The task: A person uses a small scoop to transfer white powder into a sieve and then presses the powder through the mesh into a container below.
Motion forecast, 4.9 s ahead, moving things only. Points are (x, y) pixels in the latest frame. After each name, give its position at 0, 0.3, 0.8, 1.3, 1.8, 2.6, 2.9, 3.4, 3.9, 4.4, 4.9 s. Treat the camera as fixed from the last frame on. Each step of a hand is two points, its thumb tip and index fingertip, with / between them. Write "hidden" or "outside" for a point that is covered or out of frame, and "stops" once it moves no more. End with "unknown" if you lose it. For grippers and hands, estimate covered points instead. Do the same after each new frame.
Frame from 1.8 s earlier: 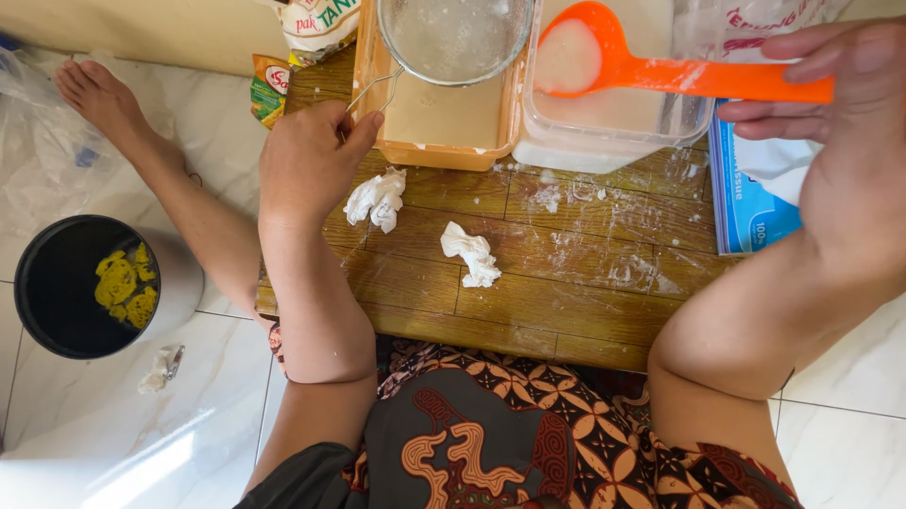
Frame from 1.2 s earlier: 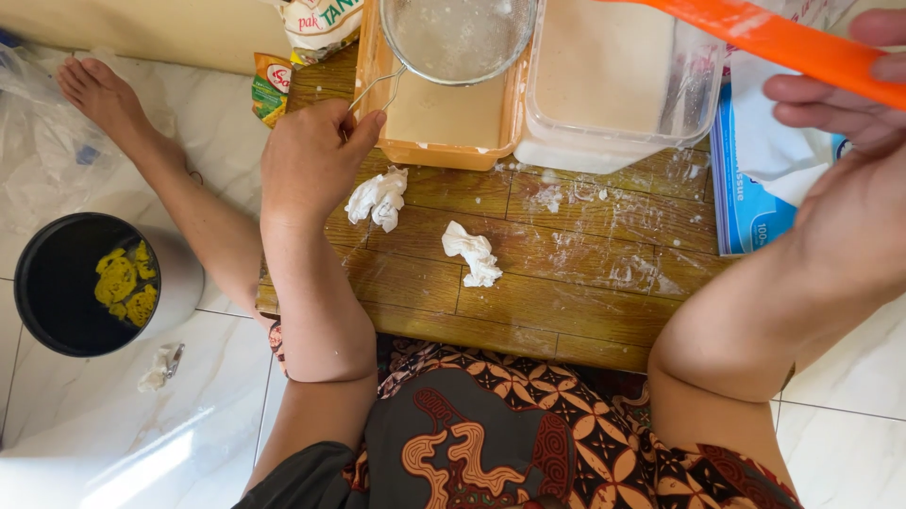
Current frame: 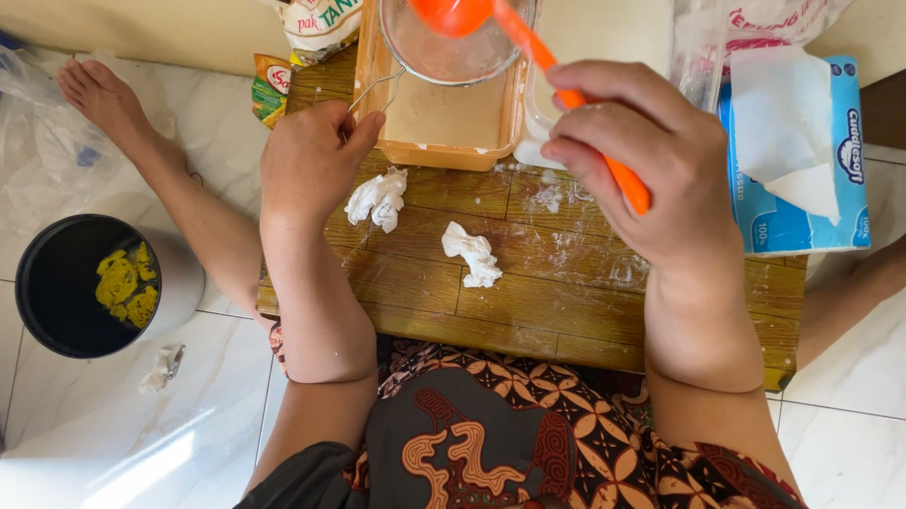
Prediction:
orange plastic ladle: (535, 51) (570, 43) (719, 46) (726, 55) (701, 80) (639, 44) (605, 60) (527, 71) (561, 83) (774, 43) (718, 77)
right hand: (541, 135)/(557, 129) (548, 126)/(569, 120) (809, 136)/(778, 114) (793, 42)/(781, 48) outside/(829, 81) (619, 110)/(639, 102) (574, 144)/(594, 140) (534, 157)/(549, 146) (585, 179)/(592, 167) (859, 87)/(810, 88) (835, 48)/(799, 71)

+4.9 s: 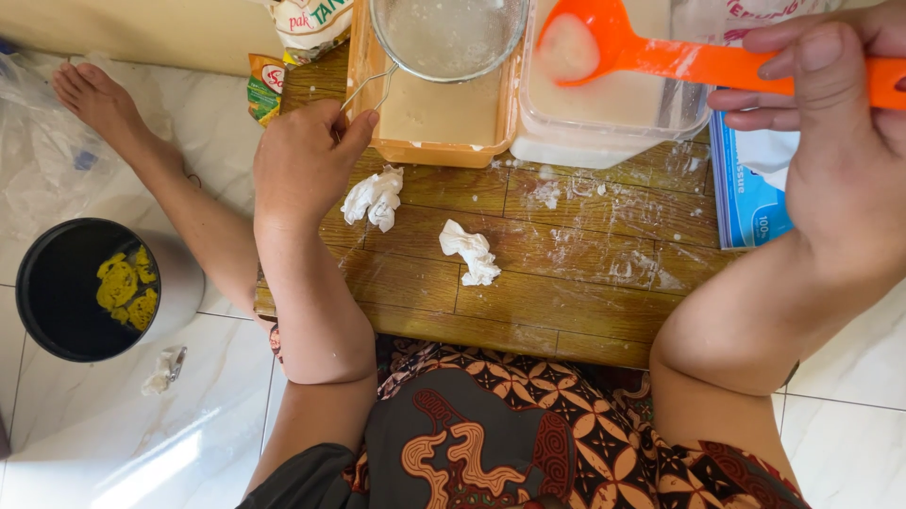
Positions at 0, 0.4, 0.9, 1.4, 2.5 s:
orange plastic ladle: (715, 65) (737, 44) (690, 38) (543, 50) (805, 45)
left hand: (368, 117)/(338, 151) (366, 115)/(336, 152) (367, 116)/(337, 151) (366, 110)/(337, 138) (327, 50)/(311, 79)
right hand: (835, 32)/(799, 57) outside/(873, 48) (714, 80)/(701, 81) (547, 132)/(560, 129) (825, 104)/(785, 71)

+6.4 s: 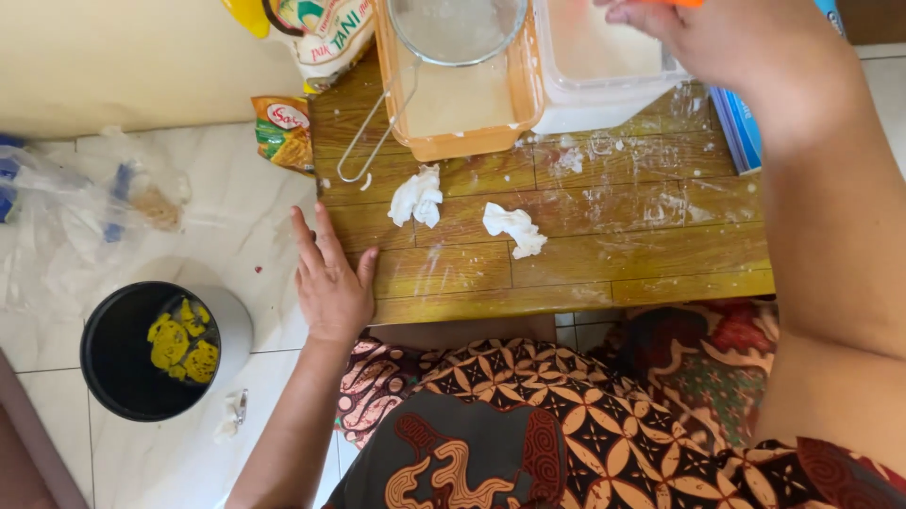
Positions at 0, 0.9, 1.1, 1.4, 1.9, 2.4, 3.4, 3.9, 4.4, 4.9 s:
orange plastic ladle: (679, 3) (709, 44) (699, 38) (708, 62) (744, 8) outside (556, 40) (658, 27) (713, 24) (740, 41)
left hand: (375, 248)/(315, 210) (403, 253)/(347, 222) (407, 251)/(350, 220) (376, 237)/(324, 212) (382, 174)/(331, 136) (401, 184)/(352, 147) (417, 157)/(405, 120) (436, 157)/(405, 114) (395, 197)/(338, 158) (379, 215)/(322, 186)
right hand: (625, 8)/outside (711, 80)/(704, 53) (695, 75)/(689, 52) (712, 98)/(701, 78) (830, 7)/(791, 19) outside (561, 93)/(573, 89) (669, 90)/(669, 86) (755, 46)/(750, 63) (827, 24)/(808, 21)

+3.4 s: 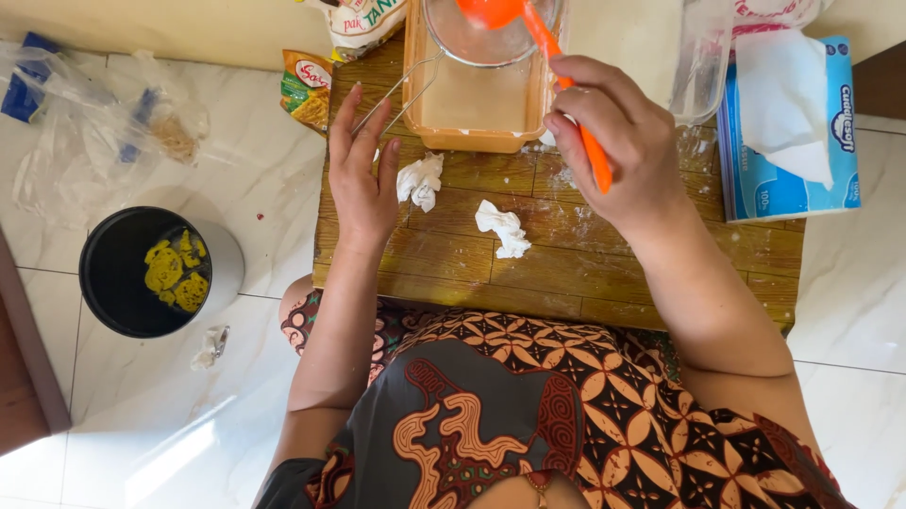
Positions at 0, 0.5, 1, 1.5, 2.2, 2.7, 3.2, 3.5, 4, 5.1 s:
orange plastic ladle: (549, 51) (647, 61) (706, 68) (729, 90) (666, 27) (554, 39) (549, 51) (721, 48) (731, 75) (672, 39)
left hand: (396, 143)/(388, 102) (416, 147)/(387, 96) (362, 181)/(308, 130) (345, 196)/(290, 155) (394, 145)/(368, 106) (402, 136)/(401, 108) (384, 140)/(366, 108) (382, 141)/(349, 109) (381, 139)/(360, 106) (382, 140)/(362, 108)
right hand: (546, 107)/(558, 106) (646, 128)/(648, 124) (741, 100)/(734, 115) (814, 92)/(799, 85) (729, 45)/(714, 30) (552, 102)/(563, 105) (568, 117)/(570, 124) (763, 128)/(751, 114) (767, 107)/(768, 110) (661, 51)/(671, 67)

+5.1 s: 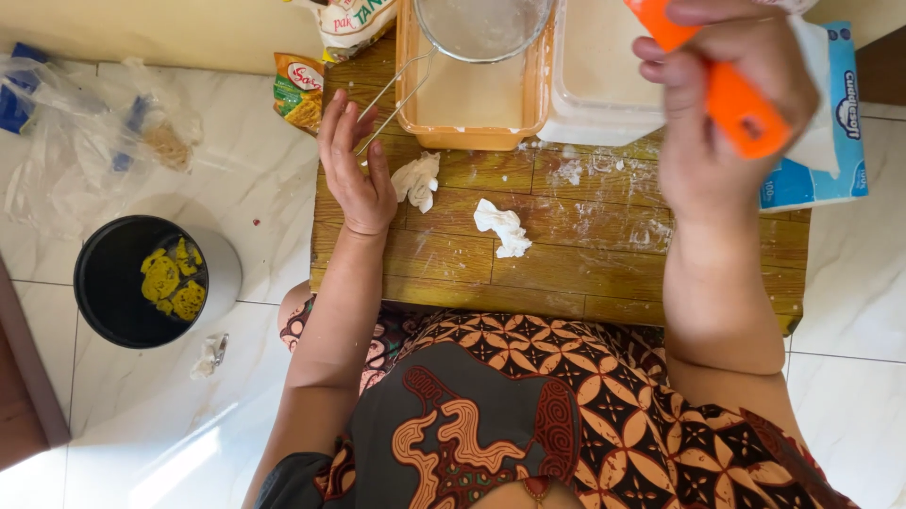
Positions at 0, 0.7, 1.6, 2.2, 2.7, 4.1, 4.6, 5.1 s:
orange plastic ladle: (668, 25) (668, 41) (717, 75) (758, 20) (613, 31) (692, 61) (749, 44) (644, 40)
right hand: (656, 38)/(667, 55) (671, 121)/(659, 101) (844, 69)/(811, 79) (832, 5)/(793, 23) (579, 52)/(593, 59) (745, 74)/(729, 68) (840, 40)/(812, 44) (641, 68)/(647, 79)

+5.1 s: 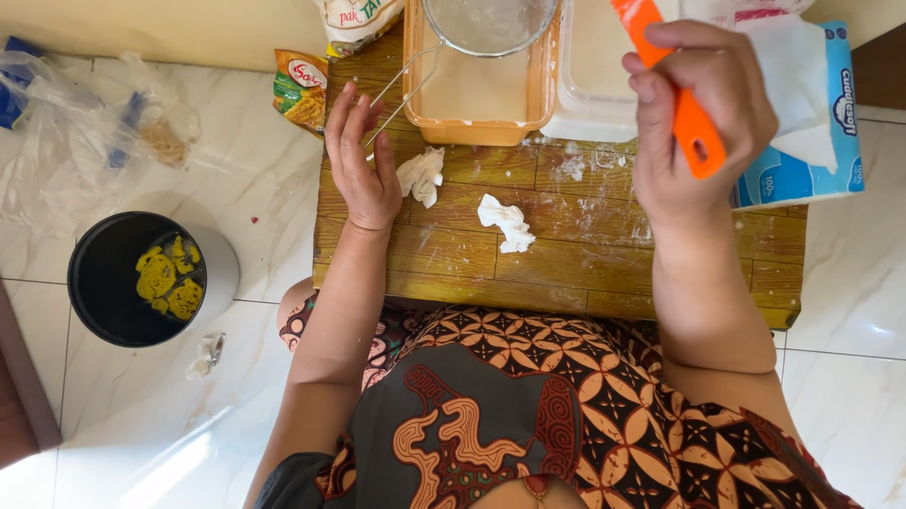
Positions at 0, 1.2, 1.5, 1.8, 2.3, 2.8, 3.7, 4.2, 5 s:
orange plastic ladle: (648, 35) (690, 54) (681, 72) (719, 75) (763, 19) (618, 36) (723, 57) (709, 87) (745, 50)
right hand: (645, 63)/(650, 75) (713, 86)/(698, 94) (731, 81)/(719, 80) (813, 71)/(780, 67) (838, 24)/(810, 24) (608, 94)/(613, 84) (770, 84)/(745, 78) (805, 94)/(774, 93) (821, 55)/(807, 41)

